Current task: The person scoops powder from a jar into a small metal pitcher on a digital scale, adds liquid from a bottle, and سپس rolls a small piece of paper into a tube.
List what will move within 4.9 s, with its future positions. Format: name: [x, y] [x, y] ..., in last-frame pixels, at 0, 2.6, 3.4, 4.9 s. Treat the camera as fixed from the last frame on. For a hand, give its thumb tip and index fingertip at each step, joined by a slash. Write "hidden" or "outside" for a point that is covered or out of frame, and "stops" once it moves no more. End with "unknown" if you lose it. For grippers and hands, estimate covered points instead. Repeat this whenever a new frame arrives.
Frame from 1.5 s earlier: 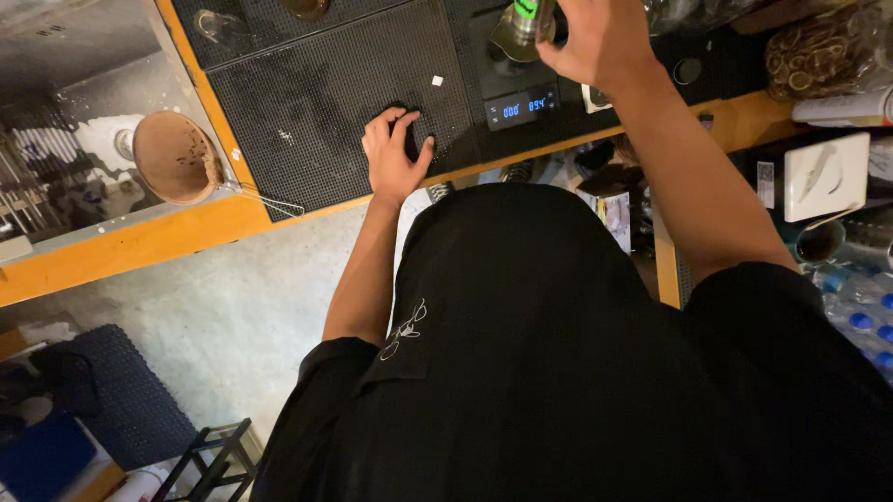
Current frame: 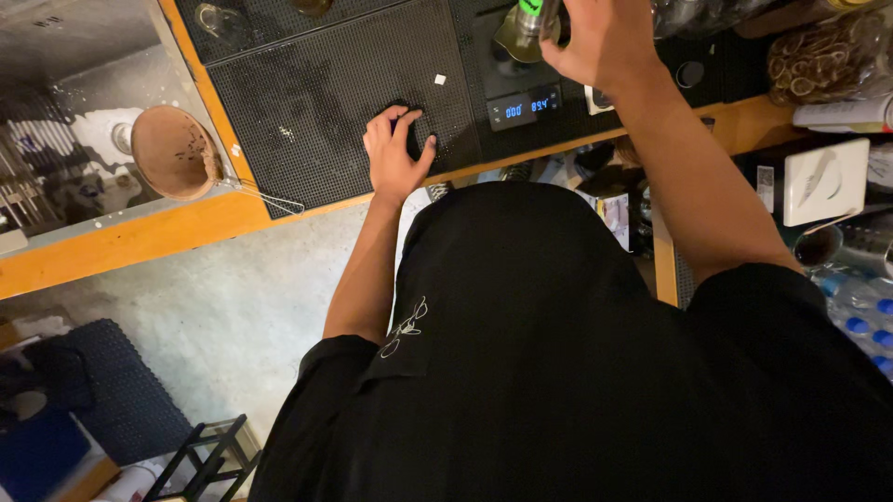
small can with green label: [536, 18] [538, 18] hidden [407, 67]
left hand: [432, 141]/[416, 114] [432, 141]/[418, 115] [432, 141]/[417, 114] [430, 112]/[385, 69]

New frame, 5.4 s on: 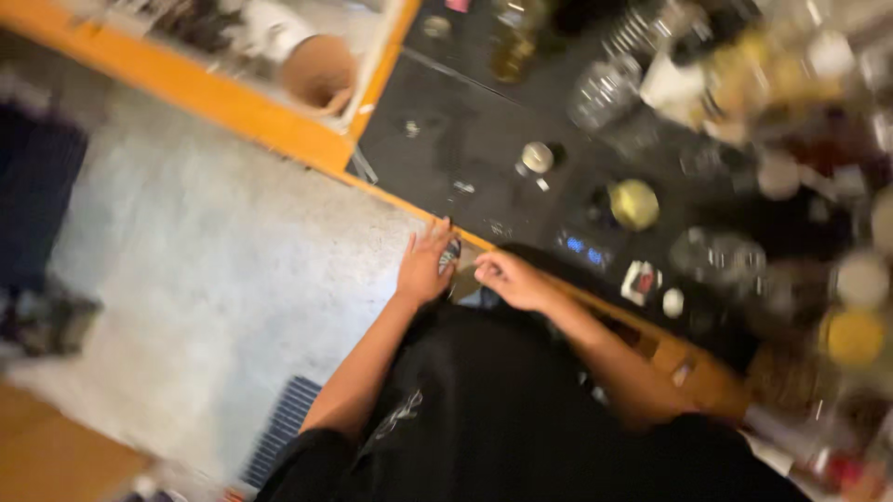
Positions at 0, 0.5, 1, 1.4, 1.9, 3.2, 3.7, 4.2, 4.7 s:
left hand: [452, 261]/[455, 235] [345, 360]/[366, 342] [192, 444]/[208, 435] [113, 423]/[111, 408] [45, 434]/[52, 427] outside outside outside outside
right hand: [478, 276]/[477, 270] [355, 392]/[314, 359] [185, 457]/[172, 458] [74, 426]/[69, 418] outside/[1, 460] outside outside outside outside

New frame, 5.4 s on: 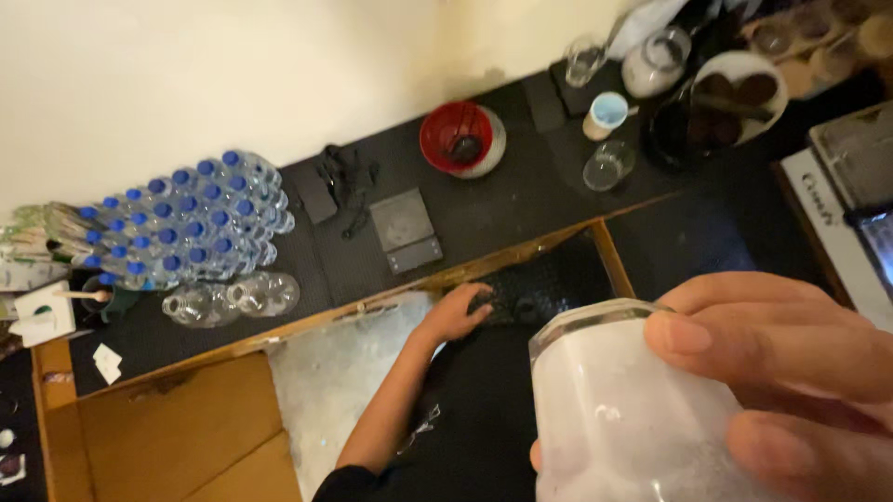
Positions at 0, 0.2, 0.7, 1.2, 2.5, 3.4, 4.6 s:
faceted glass of milky drink: [635, 411] [659, 447] [645, 484] [539, 297] [575, 189] hidden hidden
clear plastic cup: hidden hidden hidden hidden hidden outside [748, 295]
left hand: [490, 309]/[490, 290] [487, 307]/[486, 287] [486, 306]/[486, 286] [528, 322]/[514, 265] [669, 221]/[679, 217] outside [717, 292]/[765, 285]
right hand: [724, 436]/[721, 341] [782, 491]/[710, 378] outside/[705, 423] [522, 329]/[547, 266] [675, 315]/[711, 301] [670, 280]/[702, 308] [741, 297]/[773, 306]

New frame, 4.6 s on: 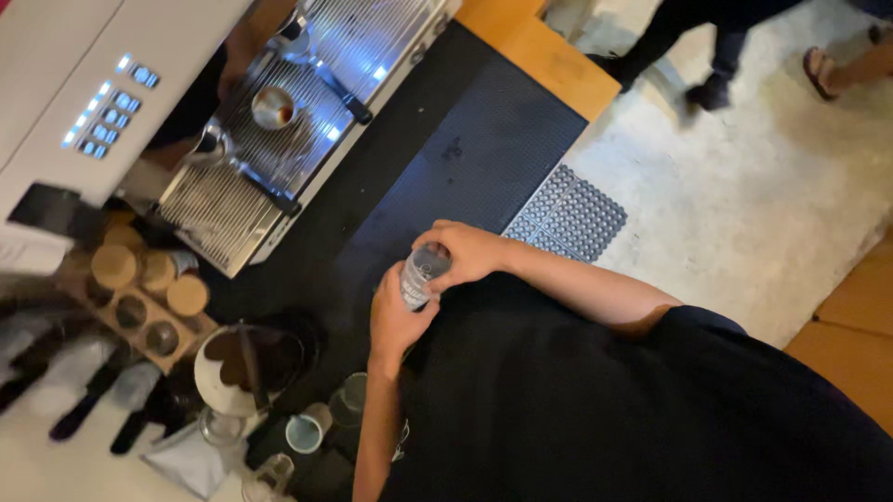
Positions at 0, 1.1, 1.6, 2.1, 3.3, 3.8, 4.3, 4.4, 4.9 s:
clear plastic cup: [423, 275] [496, 258] [546, 225] [602, 183] [574, 198] [615, 214] [747, 250] [796, 263] outside
left hand: [434, 296]/[404, 262] [500, 278]/[485, 232] [551, 240]/[525, 209] [621, 202]/[590, 168] [542, 193]/[540, 182] [569, 191]/[570, 197] [718, 255]/[756, 227] [774, 267]/[819, 239] outside
right hand: [433, 291]/[419, 248] [499, 259]/[504, 233] [568, 235]/[554, 202] [616, 176]/[594, 156] [613, 200]/[602, 177] [656, 249]/[677, 192] [786, 253]/[753, 260] [836, 268]/[800, 271] outside

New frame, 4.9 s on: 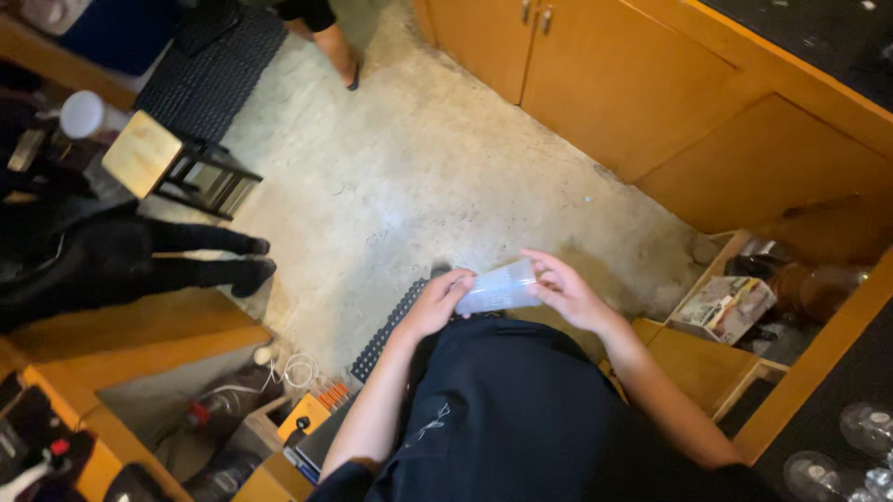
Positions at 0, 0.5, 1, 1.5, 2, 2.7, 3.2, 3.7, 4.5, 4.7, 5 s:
clear plastic cup: [498, 287] [625, 208] [743, 85] [837, 33] outside outside outside outside stops
left hand: [471, 282]/[478, 280] [617, 220]/[643, 167] [737, 85]/[777, 38] [855, 46]/outside outside outside outside outside outside stops
right hand: [530, 292]/[520, 261] [653, 199]/[643, 205] [757, 78]/[766, 74] outside outside outside outside outside unknown

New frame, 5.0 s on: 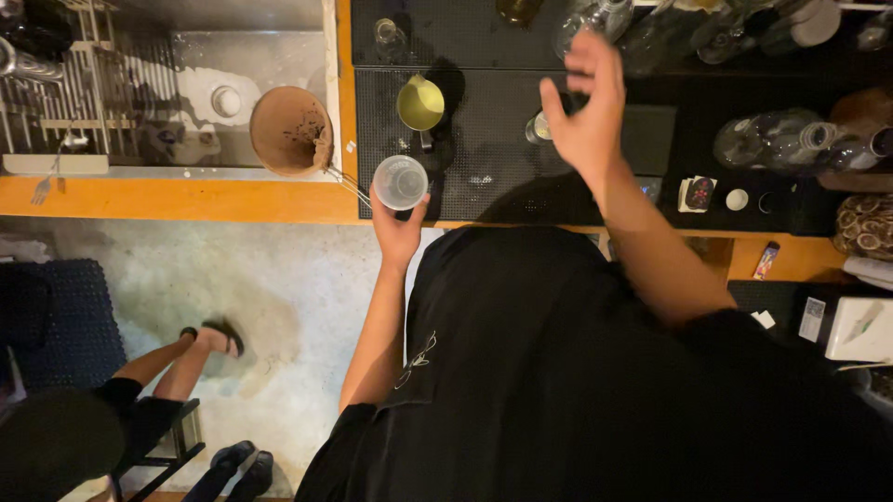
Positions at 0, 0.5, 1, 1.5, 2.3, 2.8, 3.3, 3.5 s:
clear plastic cup: [399, 184] [395, 186] [421, 194] [449, 232] [526, 182] [493, 188] [489, 177] [486, 177]
small white piece of paper: [558, 143] [558, 143] [558, 143] [558, 143] [558, 143] [558, 143] [563, 137] [552, 199]
left hand: [426, 197]/[390, 170] [426, 198]/[385, 173] [458, 206]/[417, 183] [482, 238]/[445, 217] [549, 207]/[525, 165] [521, 210]/[494, 177] [509, 204]/[474, 168] [492, 228]/[456, 203]
right hand: [548, 89]/[597, 33] [534, 136]/[586, 77] [808, 88]/[843, 68] [790, 84]/[817, 64] [644, 190]/[643, 194] [575, 159]/[583, 142] [566, 139]/[568, 142] [563, 210]/[556, 211]

